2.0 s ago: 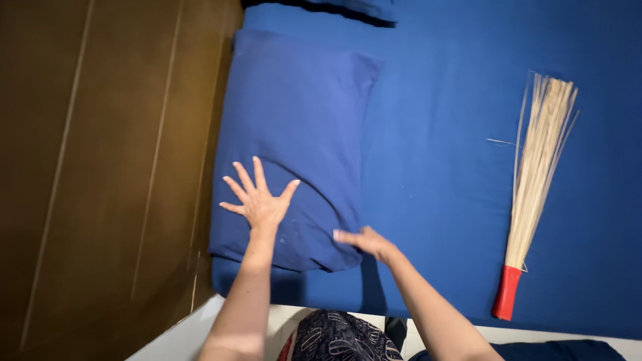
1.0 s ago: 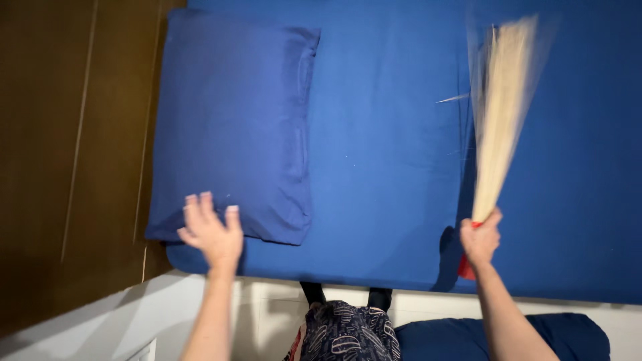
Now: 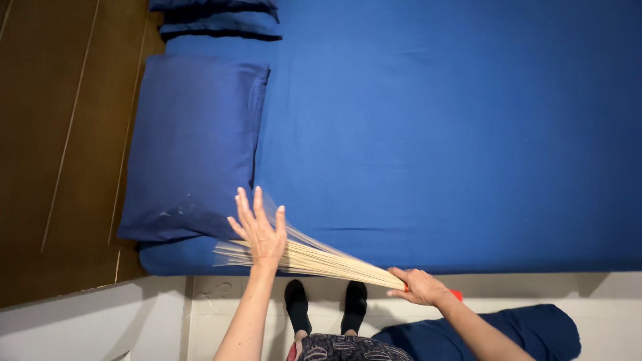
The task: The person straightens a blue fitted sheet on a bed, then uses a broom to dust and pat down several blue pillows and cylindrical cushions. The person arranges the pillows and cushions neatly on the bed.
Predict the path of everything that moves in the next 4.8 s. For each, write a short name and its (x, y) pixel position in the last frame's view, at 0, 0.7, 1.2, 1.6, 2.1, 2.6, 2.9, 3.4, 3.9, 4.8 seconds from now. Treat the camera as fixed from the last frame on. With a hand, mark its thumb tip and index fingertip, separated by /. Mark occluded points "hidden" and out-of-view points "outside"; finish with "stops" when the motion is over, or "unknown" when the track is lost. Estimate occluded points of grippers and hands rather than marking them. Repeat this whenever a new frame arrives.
stick broom with red handle: (336, 267) (598, 277) (350, 214) outside (329, 99) (640, 165) (434, 108) (631, 152) (360, 143) (403, 76)
left hand: (282, 208)/(255, 188) (367, 238)/(354, 211) (371, 256)/(355, 228) (356, 247)/(344, 223) (379, 200)/(359, 178) (378, 204)/(357, 182) (367, 174)/(349, 151) (372, 172)/(358, 148) (377, 181)/(359, 156) (377, 184)/(357, 159)
right hand: (390, 290)/(391, 267) (570, 307)/(587, 332) (412, 262)/(405, 237) (592, 260)/(623, 281) (380, 158)/(383, 139) (587, 140)/(590, 147) (441, 177)/(446, 178) (591, 199)/(607, 207) (434, 181)/(432, 173) (464, 124)/(456, 116)

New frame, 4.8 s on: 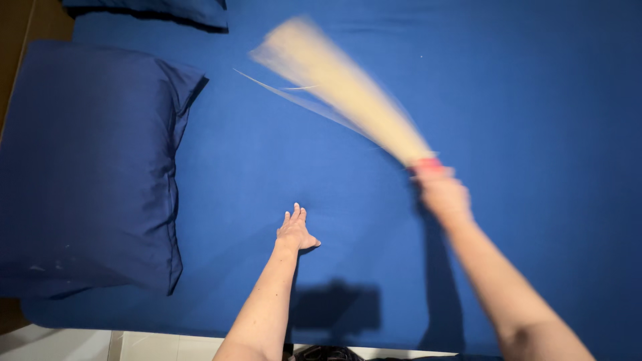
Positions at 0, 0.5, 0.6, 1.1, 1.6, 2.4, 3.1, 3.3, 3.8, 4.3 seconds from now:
stick broom with red handle: (369, 110) (521, 88) (386, 70) (595, 263) (561, 225) (580, 278) (597, 334) stops
left hand: (319, 248)/(302, 210) (316, 252)/(301, 213) (316, 251)/(302, 213) (315, 254)/(301, 214) (325, 241)/(300, 204) (399, 329)/(401, 282) outside outside outside outside
right hand: (430, 185)/(423, 172) (481, 169)/(487, 170) (410, 158)/(413, 146) (577, 221)/(576, 227) (503, 283)/(516, 275) (468, 313)/(499, 311) outside outside outside outside

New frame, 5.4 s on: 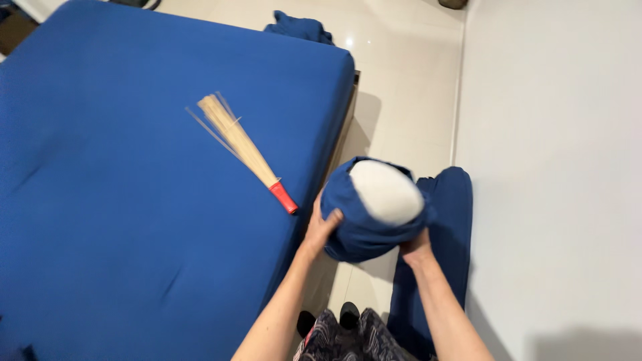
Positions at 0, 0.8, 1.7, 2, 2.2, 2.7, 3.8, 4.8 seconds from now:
stick broom with red handle: (250, 154) (250, 154) (250, 154) (230, 171) (232, 171) (252, 174) (358, 272) (380, 180)
blue cylindrical bolster cushion: (373, 211) (333, 282) (302, 284) (291, 288) (285, 285) (283, 295) (297, 196) (263, 187)
left hand: (345, 215)/(328, 187) (297, 288)/(299, 280) (222, 284)/(229, 284) (217, 276)/(212, 280) (216, 284)/(215, 253) (239, 316)/(235, 258) (254, 171)/(257, 172) (183, 181)/(194, 173)
right hand: (416, 207)/(401, 200) (329, 279)/(327, 274) (296, 224)/(302, 223) (265, 222)/(273, 199) (262, 227)/(265, 191) (285, 212)/(284, 194) (373, 292)/(375, 296) (368, 251)/(368, 246)

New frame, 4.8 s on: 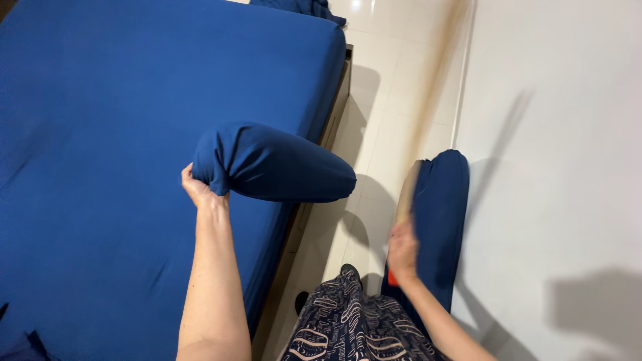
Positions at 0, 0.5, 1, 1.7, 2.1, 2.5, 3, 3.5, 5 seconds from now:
stick broom with red handle: (416, 145) (462, 144) (428, 218) (455, 130) (486, 117) (399, 235) (396, 253) (335, 137) (212, 75)
blue cylindrical bolster cushion: (276, 165) (298, 197) (296, 203) (303, 171) (295, 134) (265, 140) (249, 169) (227, 223) (211, 242)
left hand: (192, 161)/(202, 152) (299, 167)/(293, 158) (303, 169)/(315, 153) (280, 125)/(279, 130) (225, 105)/(235, 103) (181, 112)/(189, 100) (150, 146)/(159, 134) (109, 236)/(117, 234) (96, 288)/(109, 289)
right hand: (398, 227)/(396, 222) (463, 212)/(451, 213) (440, 241)/(439, 239) (446, 198)/(443, 185) (431, 201)/(421, 192) (409, 245)/(413, 240) (397, 259)/(403, 248) (355, 193)/(369, 171) (277, 213)/(272, 205)

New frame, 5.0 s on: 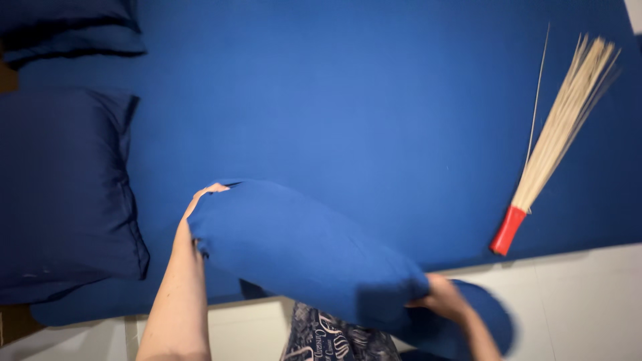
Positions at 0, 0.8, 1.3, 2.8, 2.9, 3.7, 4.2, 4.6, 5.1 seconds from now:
blue cylindrical bolster cushion: (336, 261) (331, 84) (322, 71) (301, 88) (296, 90) (273, 126) (286, 178) (289, 183) (293, 178)
left hand: (229, 187)/(234, 193) (175, 81)/(147, 73) (231, 110)/(202, 72) (404, 77)/(394, 53) (359, 74)/(342, 53) (324, 112)/(292, 111) (412, 185)/(398, 154) (404, 179)/(394, 157) (421, 170)/(419, 145)
right hand: (408, 307)/(407, 285) (357, 93)/(369, 44) (468, 43)/(495, 47) (430, 126)/(425, 119) (413, 141)/(413, 132) (428, 112)/(417, 120) (436, 166)/(424, 169) (421, 176)/(417, 178) (461, 158)/(459, 167)

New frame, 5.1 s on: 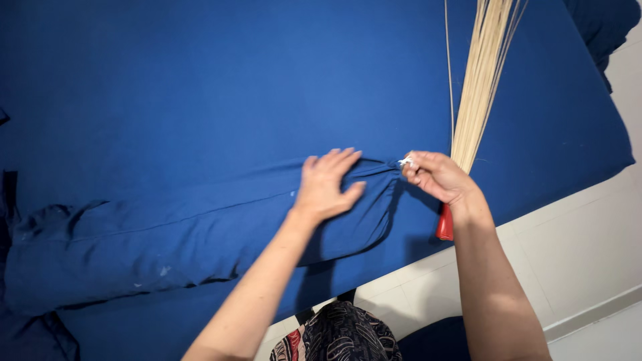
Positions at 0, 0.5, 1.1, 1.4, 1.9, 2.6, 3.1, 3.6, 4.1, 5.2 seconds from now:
blue cylindrical bolster cushion: (206, 236) (206, 237) (199, 240) (199, 236) (174, 212) (151, 115) (144, 91) (137, 19) (162, 17) (111, 43)
left hand: (363, 184)/(355, 152) (390, 189)/(389, 180) (395, 222)/(393, 186) (328, 255)/(313, 177) (269, 195)/(233, 158) (90, 148)/(97, 182) (46, 112)/(84, 131) (51, 79)/(74, 88) (65, 48)/(87, 72) (276, 196)/(253, 169)
right hand: (411, 154)/(412, 164) (420, 146)/(419, 152) (439, 152)/(434, 158) (398, 198)/(406, 162) (323, 205)/(318, 147) (288, 102)/(338, 72) (290, 69)/(316, 71) outside outside (337, 186)/(361, 173)

